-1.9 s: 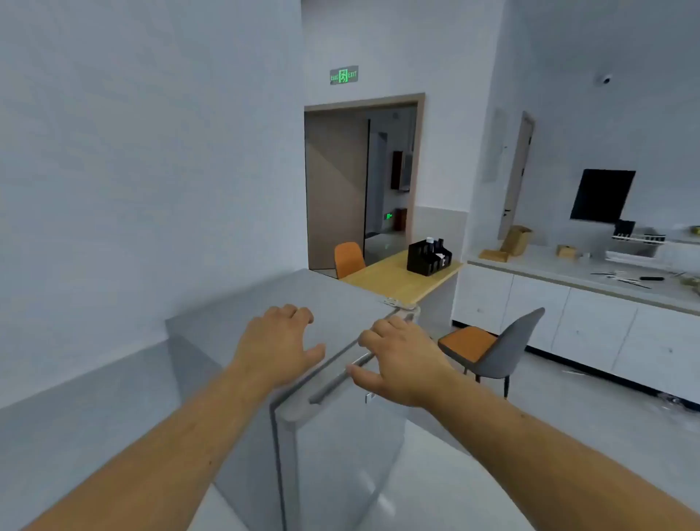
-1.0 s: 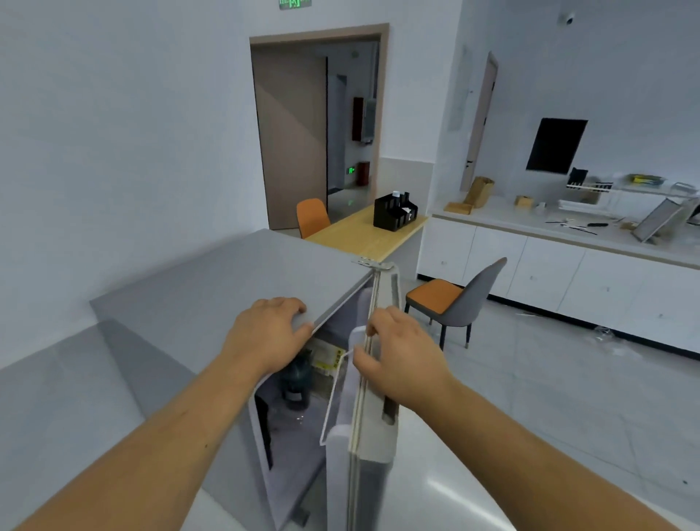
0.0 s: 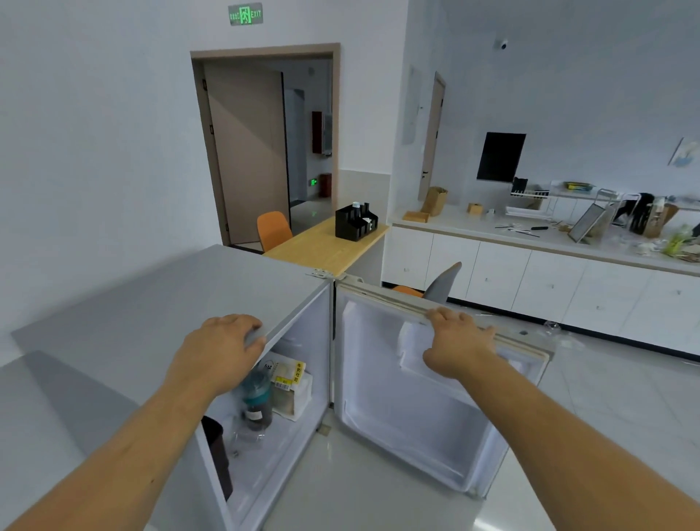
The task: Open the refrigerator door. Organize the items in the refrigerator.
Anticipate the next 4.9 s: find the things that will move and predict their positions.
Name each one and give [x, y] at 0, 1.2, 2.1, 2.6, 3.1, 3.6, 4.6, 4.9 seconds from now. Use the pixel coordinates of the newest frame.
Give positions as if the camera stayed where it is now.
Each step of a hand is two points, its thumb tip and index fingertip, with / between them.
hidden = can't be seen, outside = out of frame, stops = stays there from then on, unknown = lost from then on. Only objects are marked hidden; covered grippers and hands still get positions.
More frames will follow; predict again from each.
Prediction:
mini refrigerator door: [427, 389] [416, 349] stops
white carton with yellow label: [288, 386] [288, 386] [288, 386] [285, 375] [288, 376] [290, 381] [281, 367] [281, 367]
left hand: [262, 334]/[256, 323] [314, 441]/[300, 418] [285, 409]/[289, 414] [284, 402]/[293, 404] [291, 399]/[294, 401] [277, 421]/[282, 421] [290, 390]/[286, 392] [278, 412]/[282, 406]
right hand: [431, 350]/[429, 312] [344, 434]/[337, 411] [305, 401]/[309, 379] [293, 374]/[297, 370] [300, 374]/[303, 377] [297, 382]/[304, 380] [290, 362]/[287, 364] [290, 369]/[289, 353]

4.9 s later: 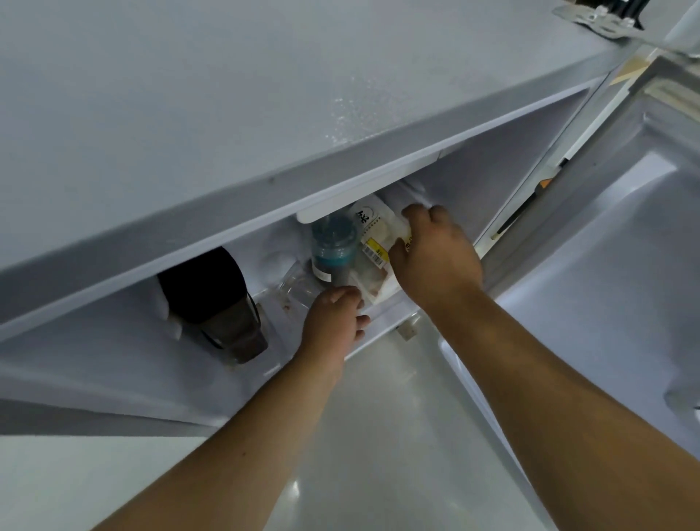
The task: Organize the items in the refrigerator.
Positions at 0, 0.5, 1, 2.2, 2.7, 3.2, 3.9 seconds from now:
clear plastic cup: [334, 234] [329, 232] [357, 275] [343, 326] stops
clear plastic cup: [300, 287] [300, 287] [300, 287] [308, 293] [342, 300] [356, 301] hidden
dark brown container: [238, 337] [238, 337] [238, 337] [238, 337] [238, 337] [238, 337] [205, 337]
left hand: [352, 293]/[361, 290] [314, 299]/[325, 293] [324, 287]/[338, 298] [310, 322]/[328, 320] [324, 313]/[326, 301] [351, 323]/[370, 324] [206, 294]/[256, 302]
right hand: [397, 242]/[406, 213] [309, 262]/[340, 191] [336, 302]/[373, 240] [316, 311]/[323, 282] [340, 322]/[351, 277] [353, 314]/[361, 273] [224, 268]/[256, 290]

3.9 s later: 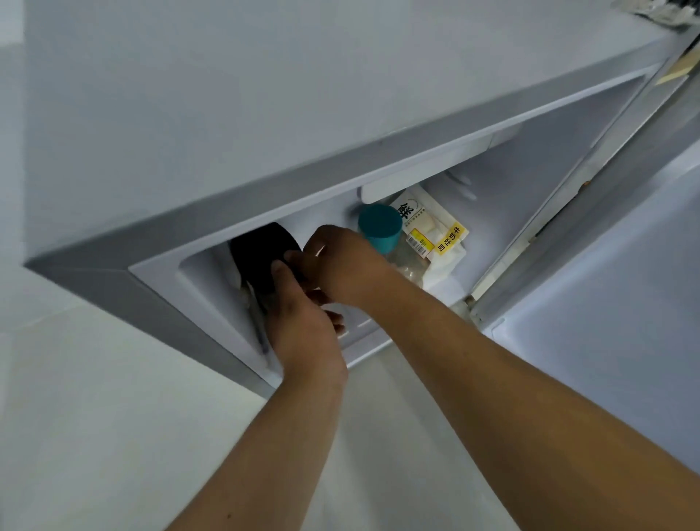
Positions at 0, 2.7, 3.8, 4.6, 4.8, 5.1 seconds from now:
clear plastic cup: [409, 268] [409, 268] [439, 309] [442, 305] [448, 328] outside
clear plastic cup: hidden [413, 296] [486, 374] [480, 379] [487, 385] [493, 466]
dark brown container: [266, 259] [338, 258] [347, 277] stops
dark brown container: [266, 310] [302, 289] [307, 300] stops
left hand: [276, 266]/[315, 278] [323, 335]/[307, 325] [431, 330]/[399, 274] [426, 331]/[400, 286] [421, 346]/[402, 303] [414, 449]/[397, 363]
right hand: [289, 246]/[314, 268] [333, 291]/[329, 262] [475, 382]/[493, 344] [472, 386]/[491, 347] [477, 392]/[498, 352] [469, 462]/[489, 402]

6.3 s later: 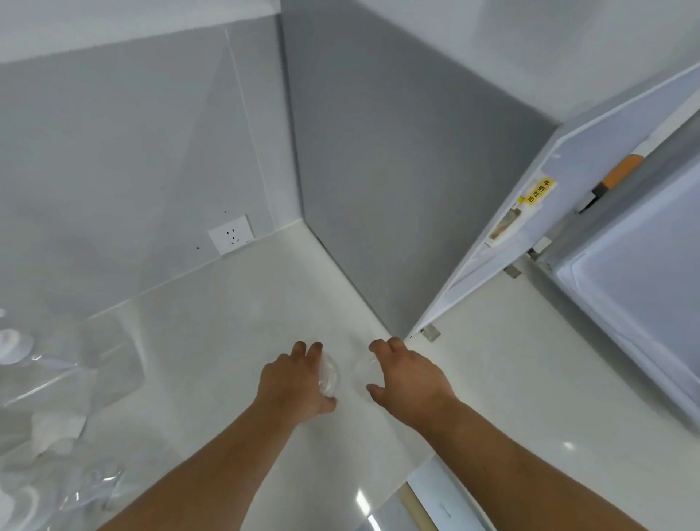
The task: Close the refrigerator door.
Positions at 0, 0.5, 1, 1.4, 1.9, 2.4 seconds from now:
mini refrigerator door: [645, 263] [645, 263] [645, 263] [653, 285] [640, 295] [508, 255]
left hand: [337, 398]/[315, 346] [524, 361]/[478, 322] outside outside/[639, 12] outside/[645, 24] outside/[647, 22]
right hand: [369, 383]/[375, 348] [545, 354]/[547, 311] outside outside outside outside

